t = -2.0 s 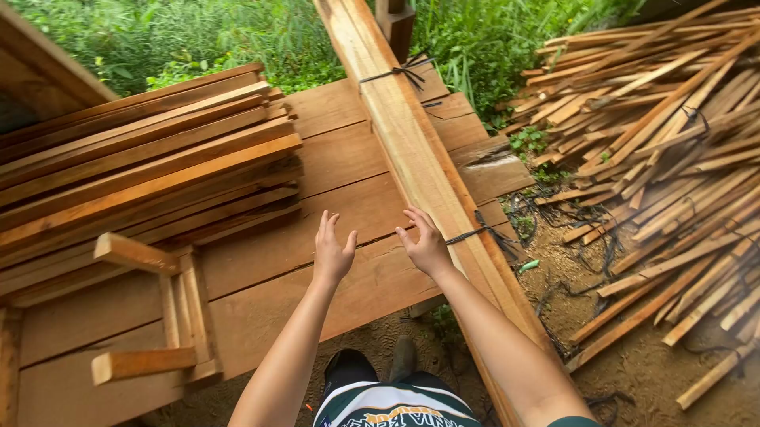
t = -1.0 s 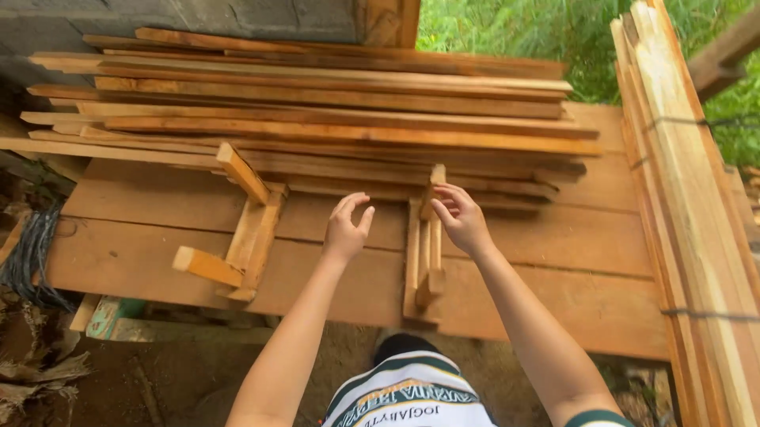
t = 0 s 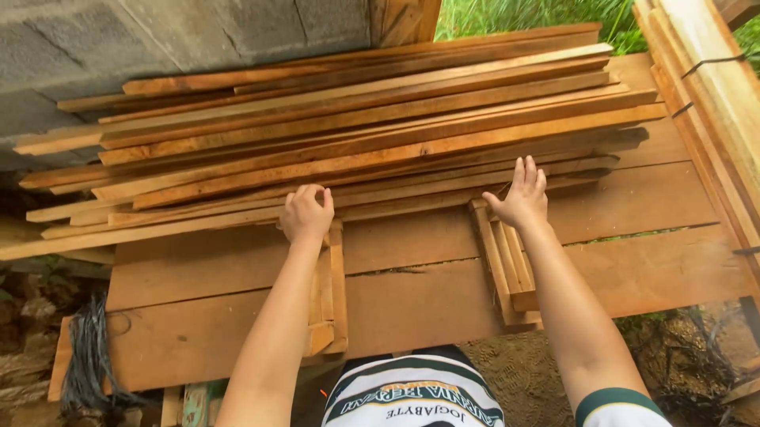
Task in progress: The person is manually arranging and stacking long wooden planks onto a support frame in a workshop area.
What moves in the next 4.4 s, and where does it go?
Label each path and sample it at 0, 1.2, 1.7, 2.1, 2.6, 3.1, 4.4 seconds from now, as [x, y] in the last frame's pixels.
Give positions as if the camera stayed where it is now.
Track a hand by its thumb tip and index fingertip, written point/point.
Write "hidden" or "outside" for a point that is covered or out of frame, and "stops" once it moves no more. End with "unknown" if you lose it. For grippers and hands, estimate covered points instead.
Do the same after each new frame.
orange wooden plank with a knot: [398, 153] [398, 153] [408, 168] [407, 160] [422, 227] [405, 251] [412, 303]
left hand: [326, 192]/[322, 195] [338, 196]/[304, 167] [365, 190]/[360, 169] [356, 175]/[355, 156] [371, 247]/[370, 230] [362, 268]/[365, 250] [384, 313]/[370, 301]
right hand: [486, 197]/[522, 160] [469, 180]/[494, 154] [448, 175]/[450, 152] [459, 163]/[457, 140] [485, 231]/[477, 215] [449, 255]/[444, 239] [439, 299]/[445, 293]

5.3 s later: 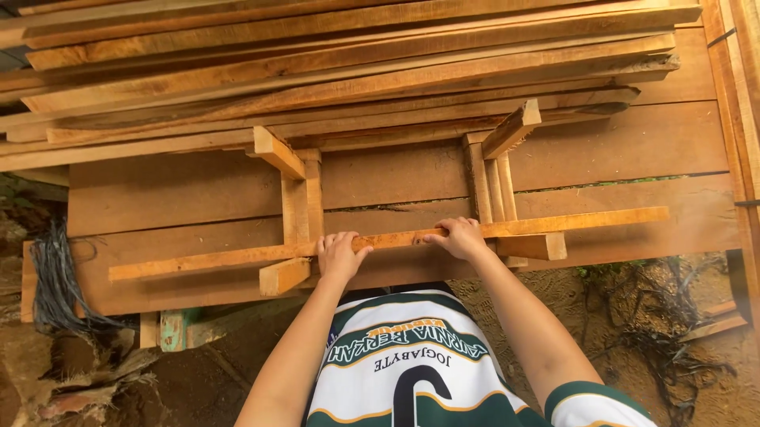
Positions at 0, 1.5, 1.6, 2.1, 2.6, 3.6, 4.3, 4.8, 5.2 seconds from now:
long light-brown wooden plank: [362, 56] [362, 56] [362, 56] [362, 56] [362, 56] [362, 56] [362, 56] [381, 74] [381, 72]
left hand: [370, 249]/[357, 236] [367, 250]/[361, 239] [367, 250]/[361, 240] [367, 251]/[360, 241] [372, 253]/[359, 245] [371, 259]/[364, 245] [378, 224]/[372, 232] [341, 94]/[325, 70] [330, 90]/[329, 75]
right hand: [426, 238]/[436, 230] [429, 238]/[436, 231] [428, 238]/[435, 231] [429, 240]/[435, 232] [427, 249]/[439, 236] [426, 252]/[433, 235] [412, 209]/[420, 209] [420, 77]/[431, 51] [429, 76]/[441, 51]

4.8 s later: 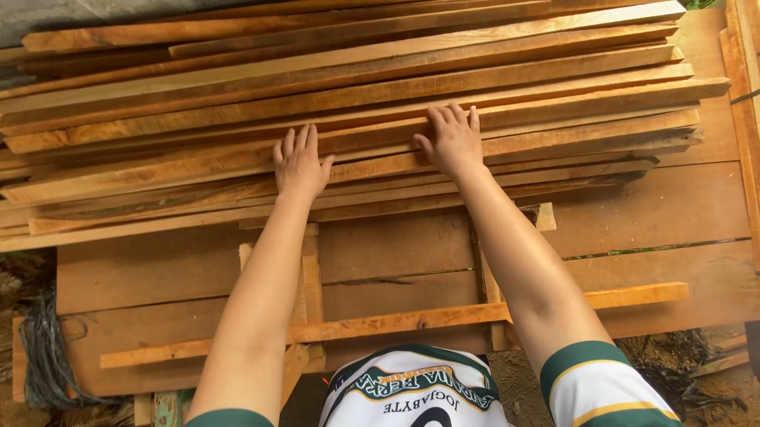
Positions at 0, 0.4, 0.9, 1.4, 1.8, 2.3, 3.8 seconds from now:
long light-brown wooden plank: [374, 134] [374, 138] [398, 268] [395, 270] [391, 266] [390, 293] [386, 293]
left hand: [330, 157]/[312, 130] [318, 159]/[316, 143] [357, 309]/[351, 294] [361, 281]/[358, 270] [389, 320]/[359, 279] [383, 311]/[362, 286] [381, 314]/[363, 290]
right hand: [417, 139]/[429, 110] [426, 145]/[440, 121] [454, 264]/[465, 256] [430, 277]/[438, 266] [399, 270]/[401, 257] [402, 301]/[404, 287] [395, 304]/[406, 287]

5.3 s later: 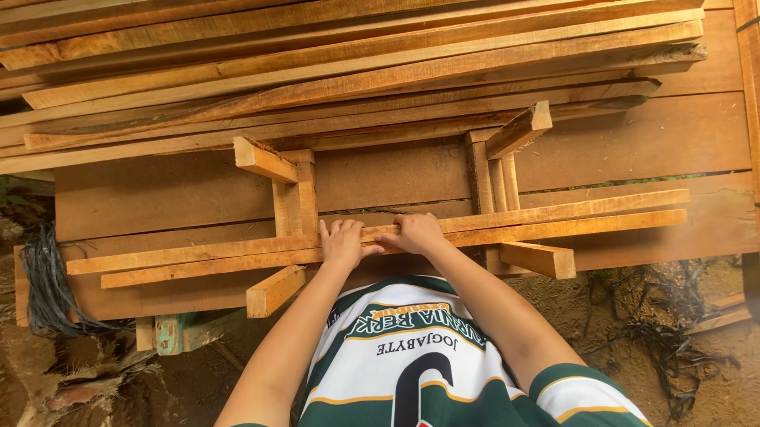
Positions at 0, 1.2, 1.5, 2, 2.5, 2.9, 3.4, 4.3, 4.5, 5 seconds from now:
long light-brown wooden plank: [381, 235] [400, 232] [388, 230] [388, 195] [387, 177] stops
brown rough-sawn wooden plank: [337, 12] [337, 12] [337, 12] [337, 12] [337, 12] [337, 12] [364, 28] [378, 51] [389, 80] [400, 163]
left hand: [378, 247]/[362, 227] [378, 249]/[361, 229] [376, 244]/[364, 227] [371, 207]/[362, 194] [403, 136]/[401, 131] [356, 40]/[333, 15] [350, 54]/[331, 30] [348, 71]/[344, 54] [354, 97]/[349, 78] [368, 168]/[350, 143]
right hand: [377, 238]/[397, 229] [405, 242]/[419, 226] [407, 236]/[416, 222] [406, 200]/[411, 191] [410, 165]/[412, 159] [410, 31]/outside [404, 44]/[429, 11] [413, 68]/[430, 43] [410, 96]/[428, 84] [442, 173]/[460, 163]

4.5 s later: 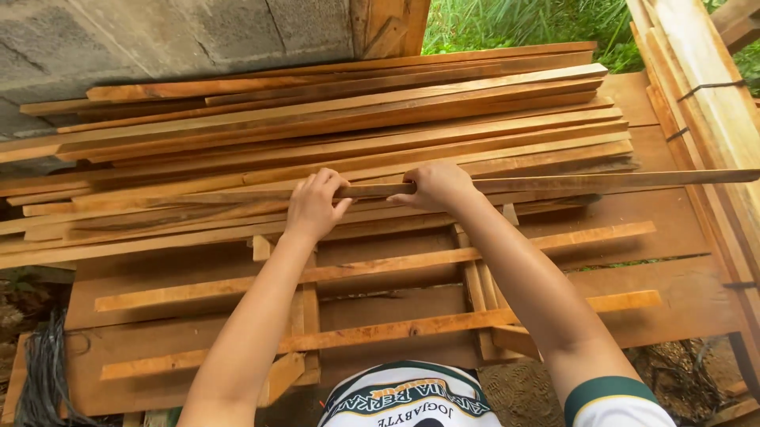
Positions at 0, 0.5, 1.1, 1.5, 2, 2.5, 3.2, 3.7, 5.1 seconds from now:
brown rough-sawn wooden plank: [378, 190] [391, 263] [378, 305] [382, 313] stops
left hand: [350, 202]/[345, 188] [365, 264]/[348, 242] [367, 306]/[360, 297] [369, 337]/[354, 306] [368, 328]/[354, 309] [371, 328]/[352, 309] [369, 329]/[349, 308] [369, 326]/[349, 306] [376, 334]/[350, 310]
right hand: [395, 201]/[410, 188] [427, 265]/[443, 252] [412, 305]/[419, 285] [416, 308]/[422, 296] [400, 317]/[414, 301] [400, 317]/[416, 299] [401, 314]/[409, 296] [399, 312]/[409, 295] [396, 318]/[411, 298]

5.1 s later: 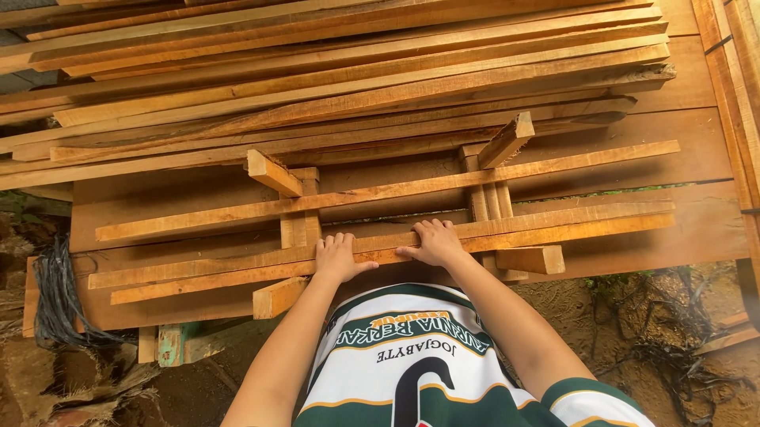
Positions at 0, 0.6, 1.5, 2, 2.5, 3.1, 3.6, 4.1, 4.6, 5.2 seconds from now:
long yellowish wooden plank: [363, 72] [363, 72] [363, 72] [363, 72] [363, 72] [363, 72] [369, 85] [377, 84] [383, 218] [385, 222]
left hand: [377, 264]/[352, 241] [377, 264]/[354, 238] [375, 266]/[352, 237] [376, 264]/[352, 239] [377, 265]/[350, 244] [368, 110]/[355, 96] [339, 97]/[323, 86] [340, 77]/[318, 100] [353, 222]/[335, 230] [369, 233]/[357, 221]
right hand: [399, 250]/[414, 233] [400, 245]/[415, 233] [399, 243]/[410, 225] [394, 252]/[419, 237] [394, 247]/[419, 236] [400, 96]/[414, 78] [404, 91]/[413, 72] [418, 74]/[441, 79] [406, 216]/[424, 218] [409, 227]/[415, 210]

